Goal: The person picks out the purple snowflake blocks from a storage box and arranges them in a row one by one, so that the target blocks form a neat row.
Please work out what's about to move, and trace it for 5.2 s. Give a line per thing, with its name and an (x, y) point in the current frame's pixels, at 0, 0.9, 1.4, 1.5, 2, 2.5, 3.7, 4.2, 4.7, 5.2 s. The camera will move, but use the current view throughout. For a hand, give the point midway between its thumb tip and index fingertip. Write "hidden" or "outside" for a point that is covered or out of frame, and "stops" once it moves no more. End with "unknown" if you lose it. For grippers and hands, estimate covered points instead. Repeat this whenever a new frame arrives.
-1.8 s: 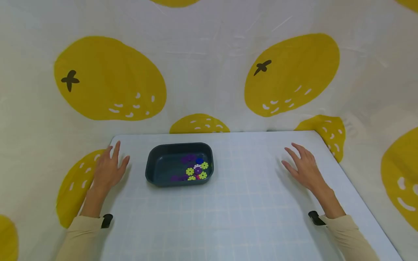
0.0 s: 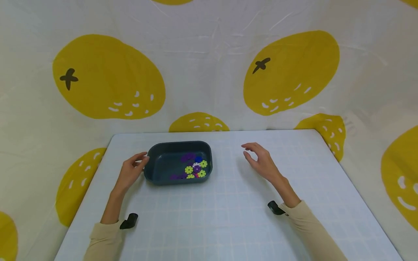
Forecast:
purple snowflake block: (197, 169) (197, 169) (197, 169) (197, 169) (197, 169) (197, 169) (197, 169) (198, 169) (201, 161) (210, 153)
right hand: (243, 151) (215, 154) (200, 160) (198, 162) (193, 168) (193, 171) (196, 176) (196, 175) (200, 165) (210, 152)

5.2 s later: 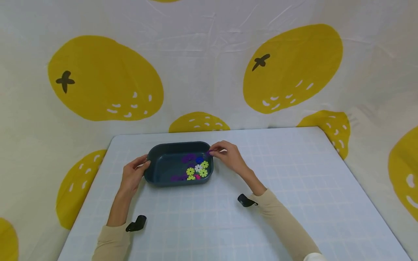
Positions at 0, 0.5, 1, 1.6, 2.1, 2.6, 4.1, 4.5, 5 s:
purple snowflake block: (209, 154) (220, 153) (225, 157) (220, 153) (221, 153) hidden (221, 153) stops
right hand: (209, 153) (221, 152) (226, 155) (221, 151) (221, 150) (211, 144) (184, 157) (186, 158) (184, 155)

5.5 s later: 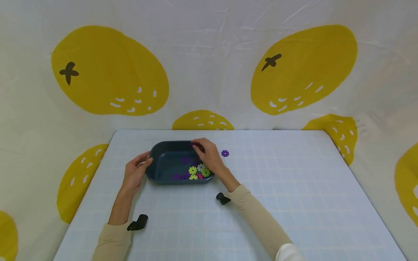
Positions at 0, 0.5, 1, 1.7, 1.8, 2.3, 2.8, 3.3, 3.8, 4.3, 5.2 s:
purple snowflake block: (195, 144) (204, 138) (220, 138) (234, 147) (235, 149) (235, 153) stops
right hand: (191, 145) (204, 137) (220, 137) (234, 146) (235, 147) (236, 151) (236, 151) (234, 145) (218, 141) (202, 146) (193, 154)

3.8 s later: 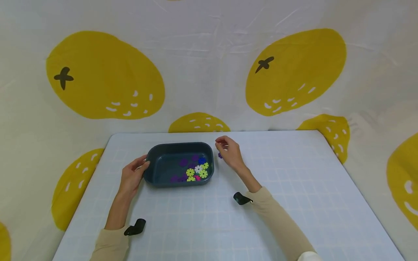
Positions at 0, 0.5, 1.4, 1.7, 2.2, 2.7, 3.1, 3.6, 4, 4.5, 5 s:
purple snowflake block: (195, 158) (195, 158) (195, 158) (195, 157) (194, 157) (194, 155) (195, 149) (204, 145) (218, 144) (233, 145) (240, 151)
right hand: (215, 143) (198, 148) (190, 156) (192, 157) (191, 157) (190, 155) (192, 150) (205, 145) (219, 144) (234, 144) (242, 150)

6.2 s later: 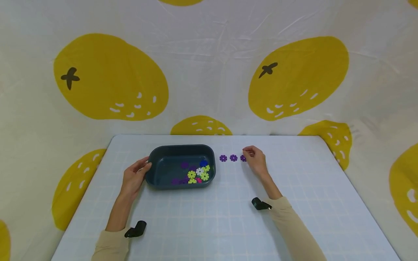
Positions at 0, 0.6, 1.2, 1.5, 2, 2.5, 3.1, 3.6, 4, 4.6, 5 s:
right hand: (244, 152) (223, 146) (198, 154) (192, 157) (187, 162) (188, 168) (187, 173) (187, 174) (187, 176) (188, 170) (188, 165)

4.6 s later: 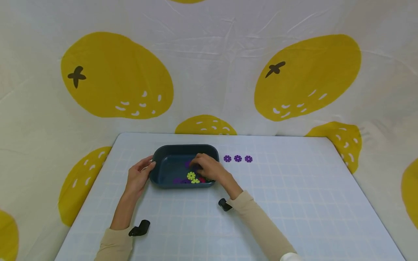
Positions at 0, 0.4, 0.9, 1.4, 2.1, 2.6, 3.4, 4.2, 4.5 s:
purple snowflake block: (195, 167) (195, 163) (196, 157) (208, 149) (230, 147) (244, 148) (256, 155) (258, 159) (258, 159)
right hand: (192, 170) (192, 165) (193, 157) (207, 150) (231, 146) (245, 148) (256, 154) (259, 157) (259, 158)

